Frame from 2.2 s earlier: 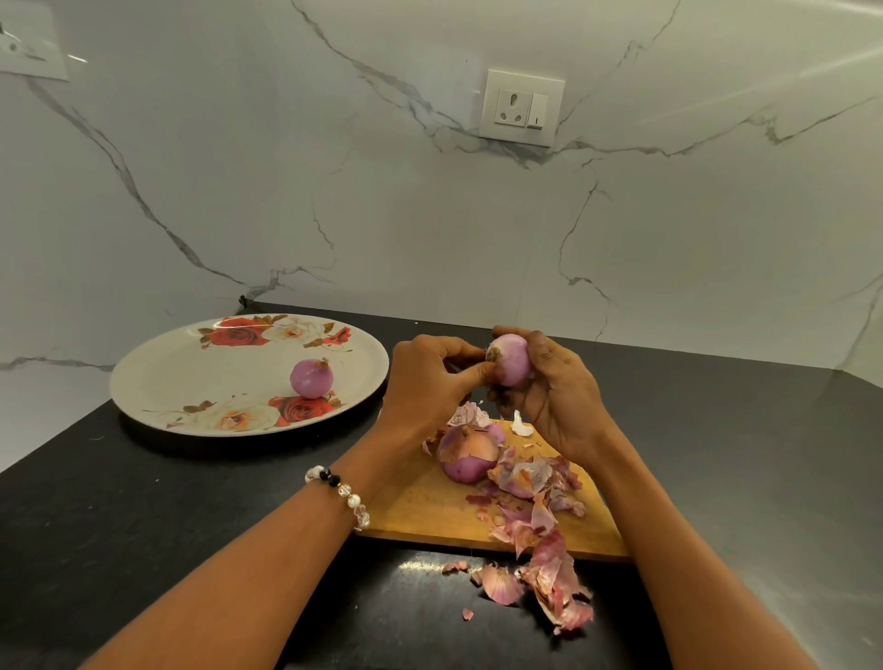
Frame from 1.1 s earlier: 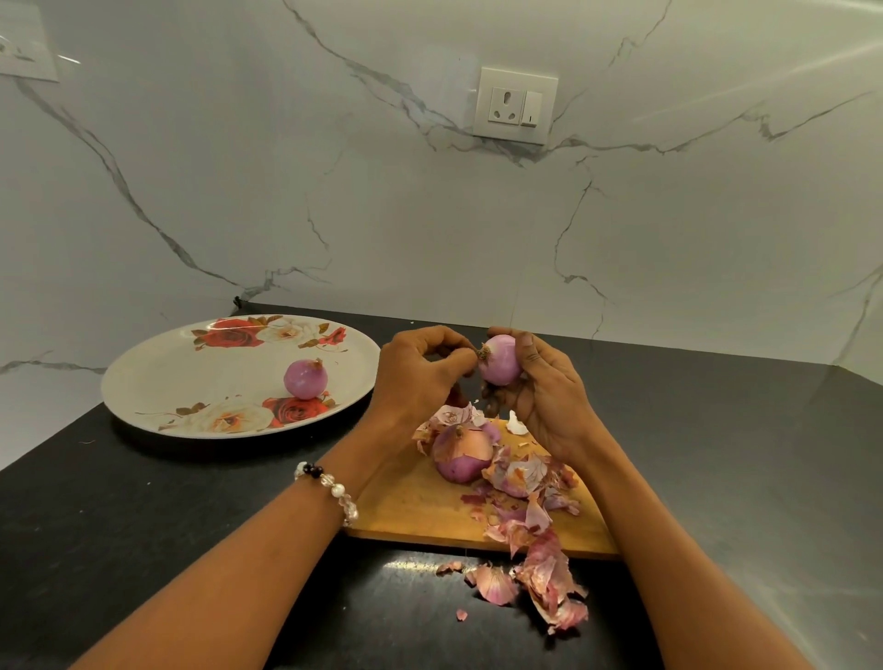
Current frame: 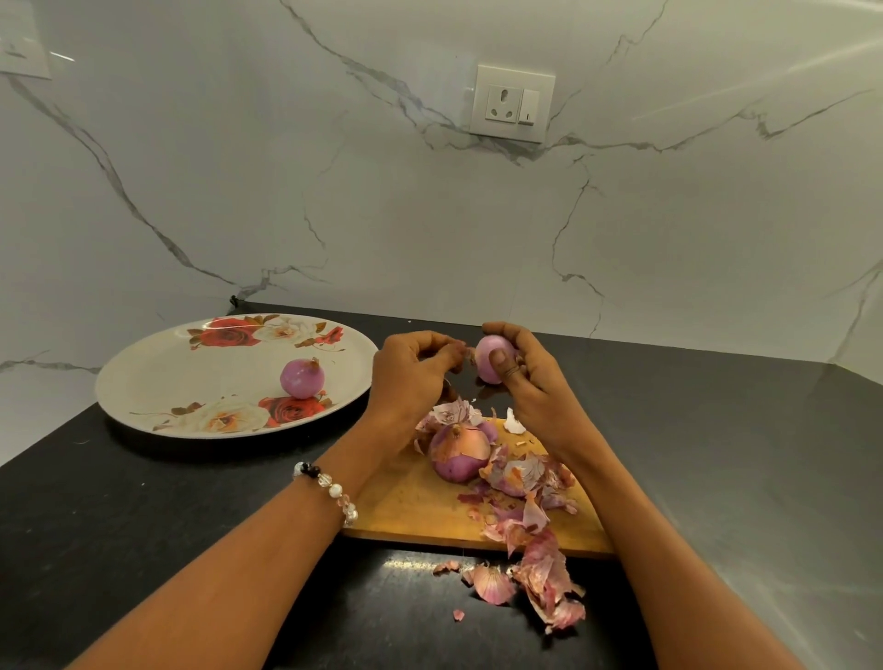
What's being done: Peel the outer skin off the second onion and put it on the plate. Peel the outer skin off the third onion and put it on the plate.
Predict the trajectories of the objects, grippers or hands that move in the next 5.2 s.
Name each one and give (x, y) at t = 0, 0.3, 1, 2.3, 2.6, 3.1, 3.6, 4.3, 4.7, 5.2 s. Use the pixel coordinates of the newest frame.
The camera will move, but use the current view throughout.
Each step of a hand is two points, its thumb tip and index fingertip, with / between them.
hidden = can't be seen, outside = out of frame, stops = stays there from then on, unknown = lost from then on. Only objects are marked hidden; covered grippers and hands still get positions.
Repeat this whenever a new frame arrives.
small peeled red onion: (493, 358) (485, 364) (490, 358) (351, 361) (340, 363) (352, 351) stops
larger red onion: (459, 452) (459, 452) (459, 452) (459, 452) (459, 452) (459, 452) (477, 414) (494, 385) stops
left hand: (455, 342)/(462, 348) (464, 356)/(461, 349) (453, 349)/(464, 329) (204, 318)/(219, 319) (215, 335)/(228, 333) (365, 366)/(370, 374) (446, 363)/(445, 374) (482, 379)/(480, 355) (495, 394)/(483, 362) (471, 382)/(469, 367)
right hand: (492, 351)/(483, 332) (476, 370)/(471, 340) (491, 361)/(495, 330) (342, 383)/(341, 343) (326, 380)/(341, 336) (440, 404)/(425, 374) (469, 439)/(463, 388) (467, 418)/(491, 354) (465, 422)/(486, 364) (465, 420)/(490, 364)

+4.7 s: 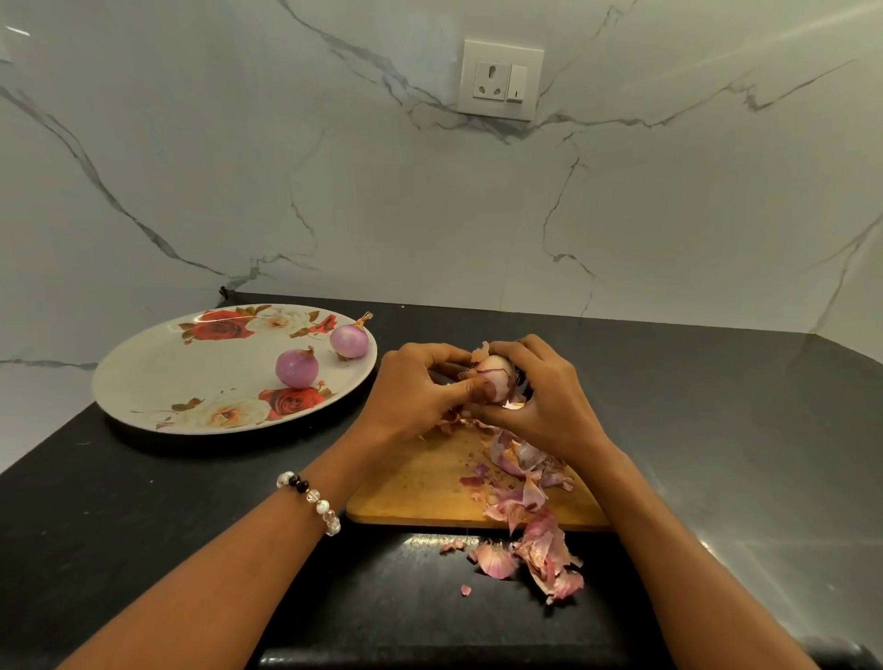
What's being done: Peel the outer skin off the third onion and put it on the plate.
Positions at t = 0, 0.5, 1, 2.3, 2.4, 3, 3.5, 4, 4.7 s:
left hand: (493, 380)/(480, 349) (469, 368)/(466, 354) (437, 350)/(442, 339) (480, 368)/(474, 334) (477, 375)/(473, 342) (461, 361)/(464, 342) (472, 390)/(477, 365) (460, 361)/(461, 356) (481, 381)/(481, 355)
right hand: (464, 407)/(482, 350) (464, 406)/(486, 350) (470, 397)/(494, 341) (468, 411)/(484, 346) (470, 415)/(481, 352) (471, 402)/(475, 354) (486, 394)/(481, 341) (500, 375)/(491, 342) (506, 382)/(490, 353)

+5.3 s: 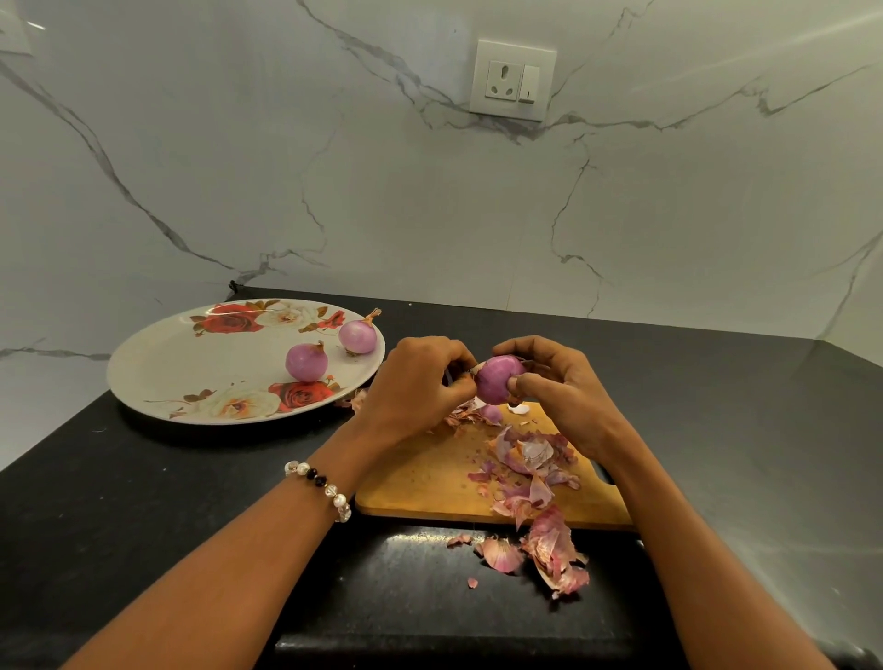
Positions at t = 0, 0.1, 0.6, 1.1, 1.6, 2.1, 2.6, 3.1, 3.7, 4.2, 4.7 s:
larger red onion: (499, 380) (499, 380) (505, 373) (532, 357) (505, 367) (508, 369) (506, 381) (508, 382) (513, 361) stops
left hand: (475, 374)/(475, 364) (472, 367)/(471, 359) (464, 351)/(462, 349) (458, 352)/(463, 338) (486, 378)/(491, 336) (479, 364)/(484, 352) (461, 357)/(467, 358) (474, 365)/(479, 347) (464, 364)/(472, 355) (501, 381)/(487, 365) (489, 361)/(488, 328)
right hand: (508, 385)/(494, 354) (508, 383)/(492, 353) (522, 370)/(504, 334) (552, 344)/(520, 318) (511, 350)/(505, 326) (515, 353)/(505, 338) (516, 365)/(496, 351) (510, 360)/(499, 329) (540, 330)/(513, 323) (532, 339)/(500, 335) (537, 334)/(500, 335)

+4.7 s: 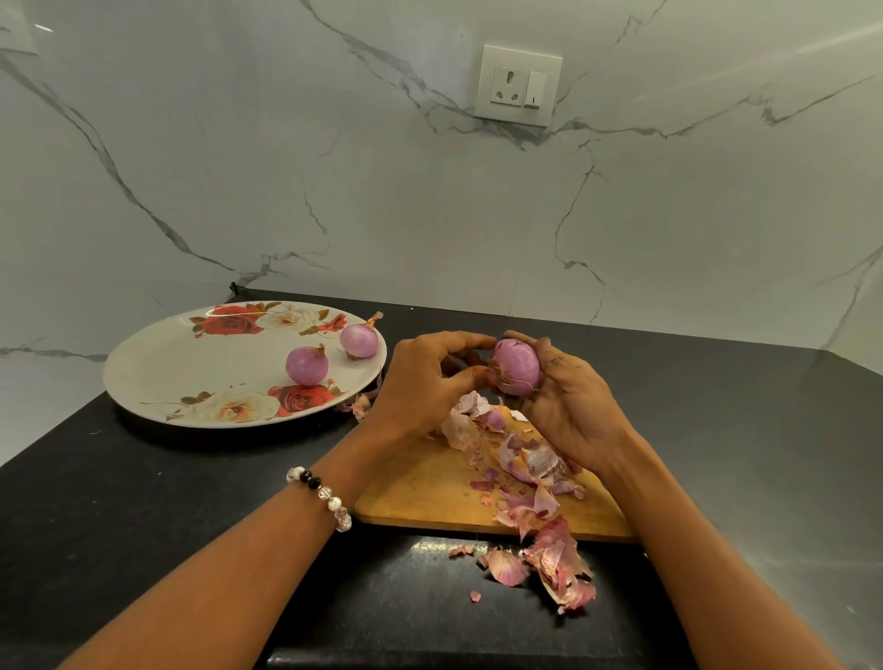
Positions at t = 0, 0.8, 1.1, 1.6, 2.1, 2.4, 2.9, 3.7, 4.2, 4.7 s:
larger red onion: (515, 367) (518, 358) (507, 364) (521, 364) (508, 370) (505, 372) (509, 371) (516, 367) (500, 382) (499, 383)
left hand: (493, 367)/(492, 333) (503, 370)/(493, 345) (487, 368)/(480, 355) (472, 345)/(478, 348) (493, 370)/(491, 359) (486, 356)/(486, 345) (504, 372)/(498, 345) (478, 342)/(465, 348) (493, 369)/(494, 349) (483, 368)/(480, 360)
right hand: (542, 340)/(504, 340) (546, 342)/(508, 343) (533, 340)/(494, 340) (545, 332)/(502, 358) (530, 337)/(487, 365) (527, 340)/(485, 367) (526, 338)/(487, 369) (495, 381)/(502, 346) (479, 417)/(487, 354) (480, 414)/(488, 351)

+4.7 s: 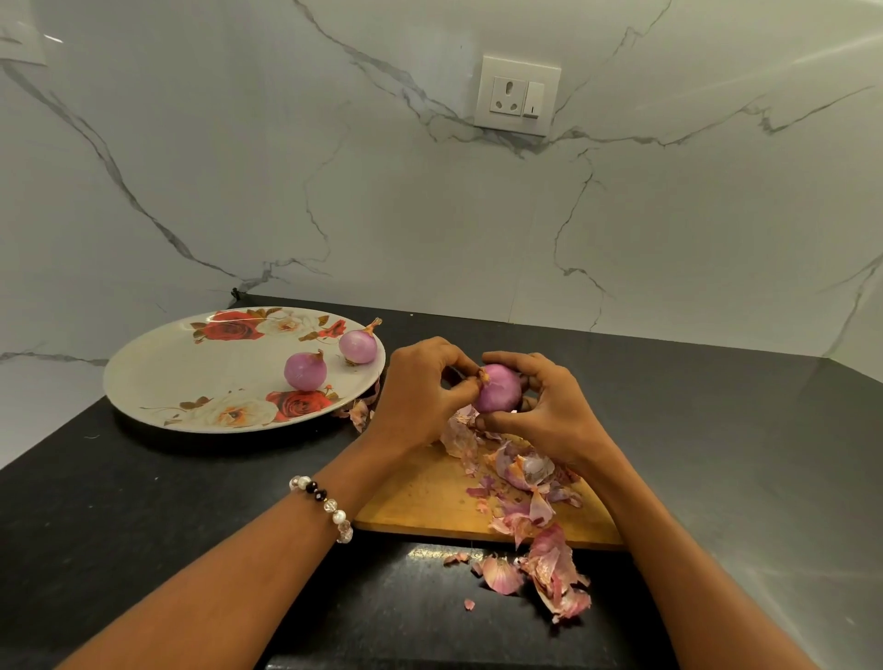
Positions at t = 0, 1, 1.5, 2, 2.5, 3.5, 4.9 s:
right hand: (477, 421)/(485, 358) (472, 419)/(488, 357) (476, 420)/(489, 360) (472, 418)/(487, 355) (484, 426)/(486, 357) (509, 419)/(491, 369) (511, 400)/(491, 361)

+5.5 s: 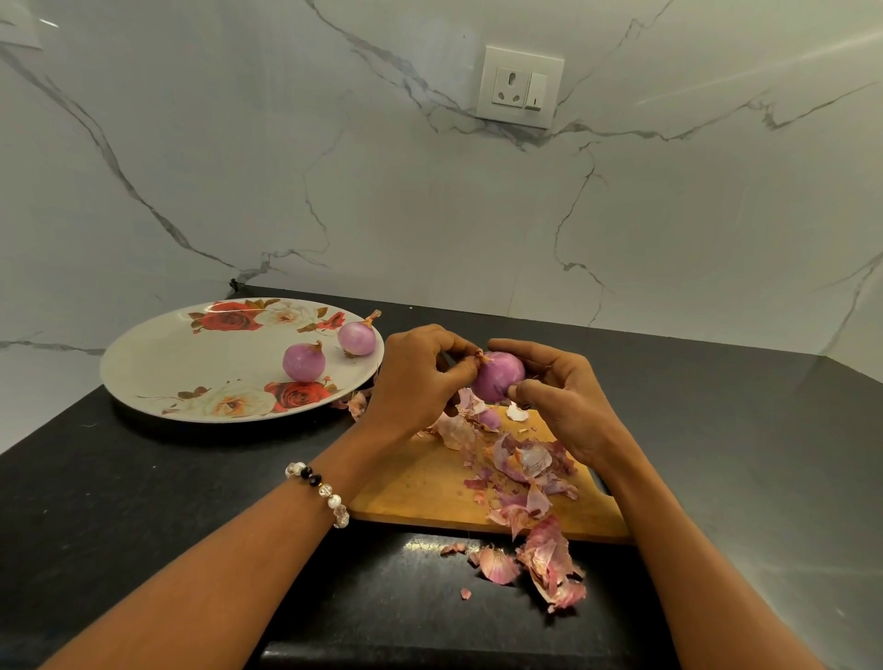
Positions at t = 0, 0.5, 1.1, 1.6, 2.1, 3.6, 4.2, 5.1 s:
larger red onion: (498, 377) (496, 371) (518, 379) (507, 376) (507, 370) (507, 377) (503, 388) (499, 381)
left hand: (476, 352)/(472, 341) (469, 348)/(474, 344) (492, 359)/(496, 360) (475, 348)/(482, 357) (470, 346)/(483, 356) (490, 367)/(485, 352) (494, 400)/(488, 382) (493, 394)/(481, 389)
right hand: (502, 391)/(492, 348) (506, 386)/(492, 342) (539, 362)/(497, 363) (523, 336)/(488, 353) (503, 369)/(492, 342) (515, 358)/(487, 350) (509, 369)/(479, 360) (497, 369)/(483, 354)

